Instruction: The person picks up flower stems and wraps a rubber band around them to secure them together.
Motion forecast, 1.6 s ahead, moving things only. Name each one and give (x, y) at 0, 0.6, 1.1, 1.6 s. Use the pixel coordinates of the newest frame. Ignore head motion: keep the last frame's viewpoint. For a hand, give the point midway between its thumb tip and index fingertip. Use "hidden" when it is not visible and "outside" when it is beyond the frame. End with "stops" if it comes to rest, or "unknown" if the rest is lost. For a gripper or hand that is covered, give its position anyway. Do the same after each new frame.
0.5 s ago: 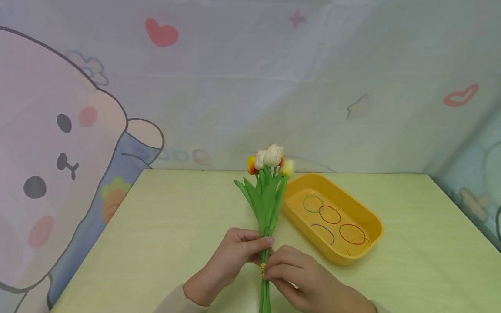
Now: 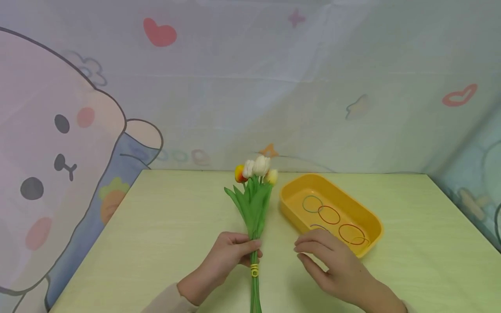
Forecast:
bunch of tulips tied with a yellow band: (254, 217) (249, 221) (249, 225) (249, 230)
right hand: (294, 249) (325, 238) (324, 242) (324, 243)

